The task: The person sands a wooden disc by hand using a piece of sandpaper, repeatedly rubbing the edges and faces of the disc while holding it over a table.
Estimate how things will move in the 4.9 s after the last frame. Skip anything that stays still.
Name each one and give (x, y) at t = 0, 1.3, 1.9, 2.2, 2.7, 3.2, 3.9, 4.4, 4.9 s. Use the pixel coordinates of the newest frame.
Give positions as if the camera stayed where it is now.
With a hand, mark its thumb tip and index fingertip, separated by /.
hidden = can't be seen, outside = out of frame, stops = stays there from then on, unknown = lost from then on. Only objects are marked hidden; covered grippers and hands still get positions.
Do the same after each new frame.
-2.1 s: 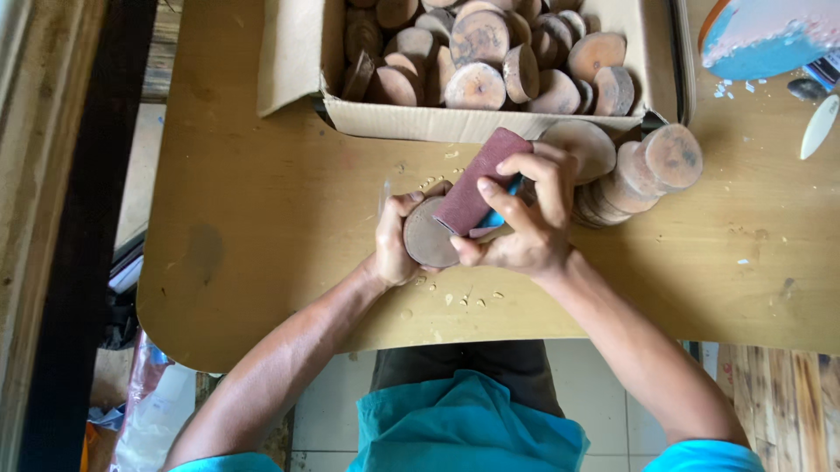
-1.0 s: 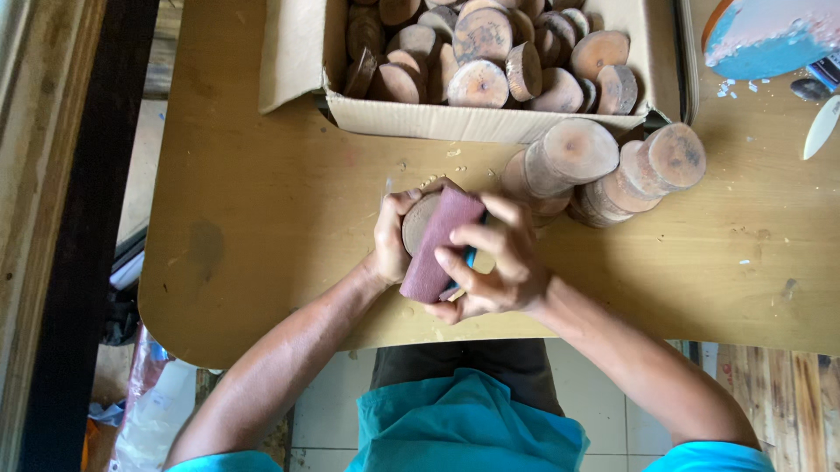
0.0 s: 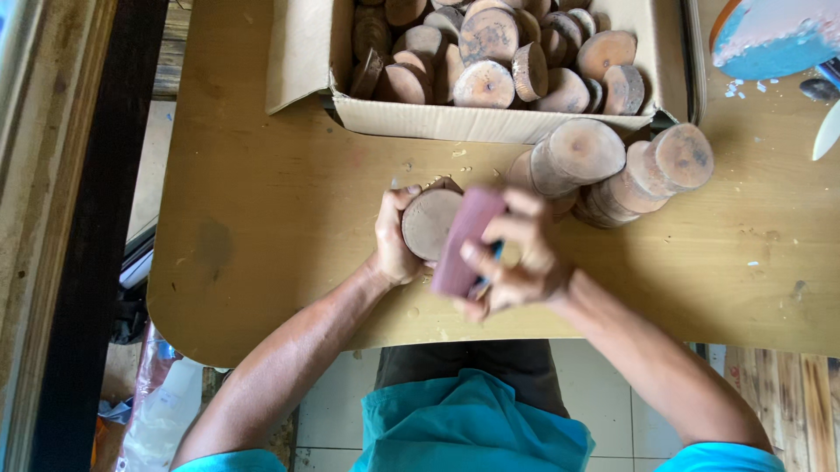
round wooden disc: (434, 224) (439, 233) (443, 233) (440, 226) (441, 231) (448, 233) (449, 234) (450, 236) (444, 230)
maroon sandpaper block: (467, 244) (438, 261) (459, 218) (439, 246) (449, 243) (459, 234) (499, 170) (497, 171) (488, 184)
left hand: (414, 189)/(459, 205) (434, 196)/(466, 207) (435, 190)/(476, 193) (428, 197)/(453, 194) (436, 199)/(472, 204) (433, 199)/(472, 208) (437, 192)/(468, 217) (430, 200)/(459, 230) (427, 196)/(463, 209)
right hand: (460, 294)/(468, 255) (428, 316)/(434, 276) (443, 279)/(458, 227) (432, 304)/(439, 265) (440, 306)/(448, 256) (444, 295)/(458, 246) (469, 222)/(500, 172) (464, 225)/(500, 175) (455, 235)/(484, 189)

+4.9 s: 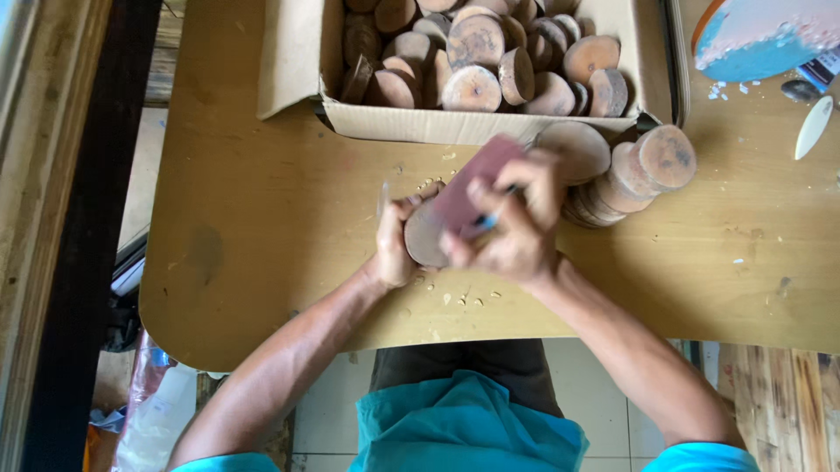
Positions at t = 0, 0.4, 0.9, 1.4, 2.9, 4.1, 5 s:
maroon sandpaper block: (478, 186) (494, 177) (495, 171) (511, 163) (439, 249) (479, 189) (475, 173)
left hand: (419, 199)/(455, 211) (416, 198)/(451, 210) (422, 202)/(463, 207) (423, 201)/(469, 212) (432, 211)/(456, 217) (406, 191)/(449, 205) (415, 204)/(441, 226)
right hand: (446, 237)/(474, 190) (461, 226)/(496, 182) (464, 223)/(496, 177) (485, 216)/(522, 159) (422, 304)/(423, 267) (446, 247)/(466, 200) (444, 233)/(461, 182)

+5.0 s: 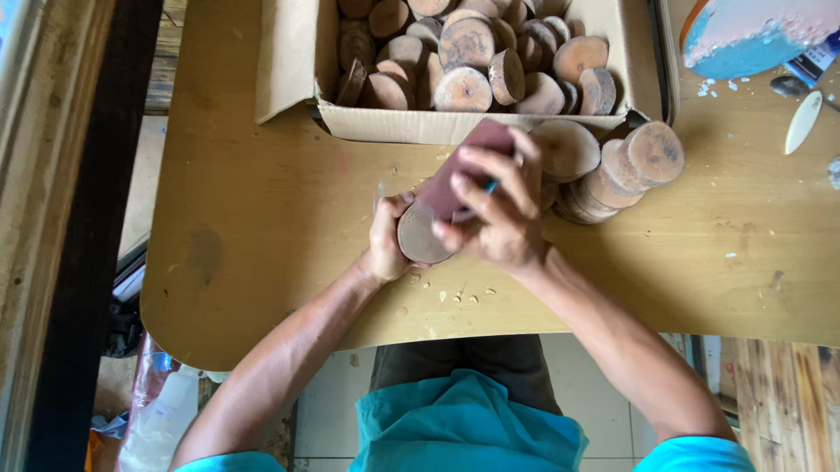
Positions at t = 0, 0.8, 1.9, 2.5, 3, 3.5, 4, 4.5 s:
maroon sandpaper block: (466, 170) (428, 228) (451, 183) (464, 173) (448, 230) (438, 243) (432, 231) (448, 202)
left hand: (409, 204)/(435, 225) (417, 202)/(456, 196) (415, 193)/(445, 210) (407, 197)/(437, 219) (394, 188)/(433, 197) (396, 192)/(437, 202) (420, 214)/(461, 198) (408, 201)/(453, 189)
right hand: (436, 230)/(452, 180) (411, 284)/(416, 248) (421, 241)/(441, 192) (433, 229)/(453, 181) (435, 280)/(439, 252) (426, 293)/(425, 263) (414, 288)/(420, 251) (421, 258)/(436, 210)

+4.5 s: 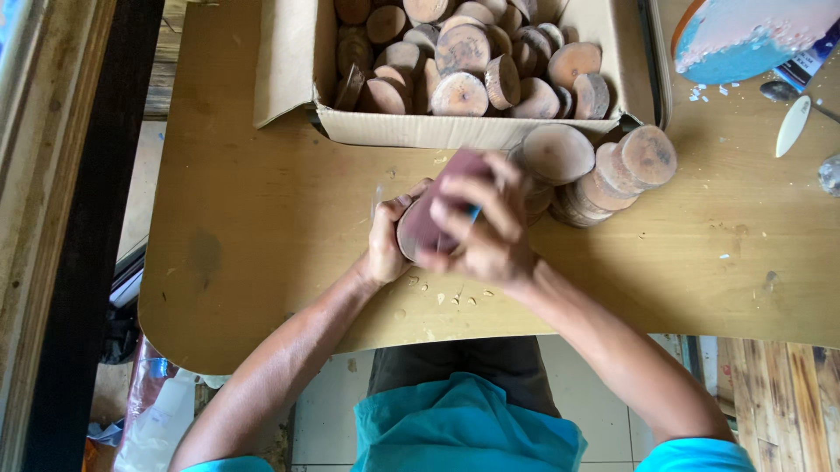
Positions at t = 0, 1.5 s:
maroon sandpaper block: (445, 203) (458, 177)
right hand: (419, 258)/(434, 211) (433, 233)/(448, 185)

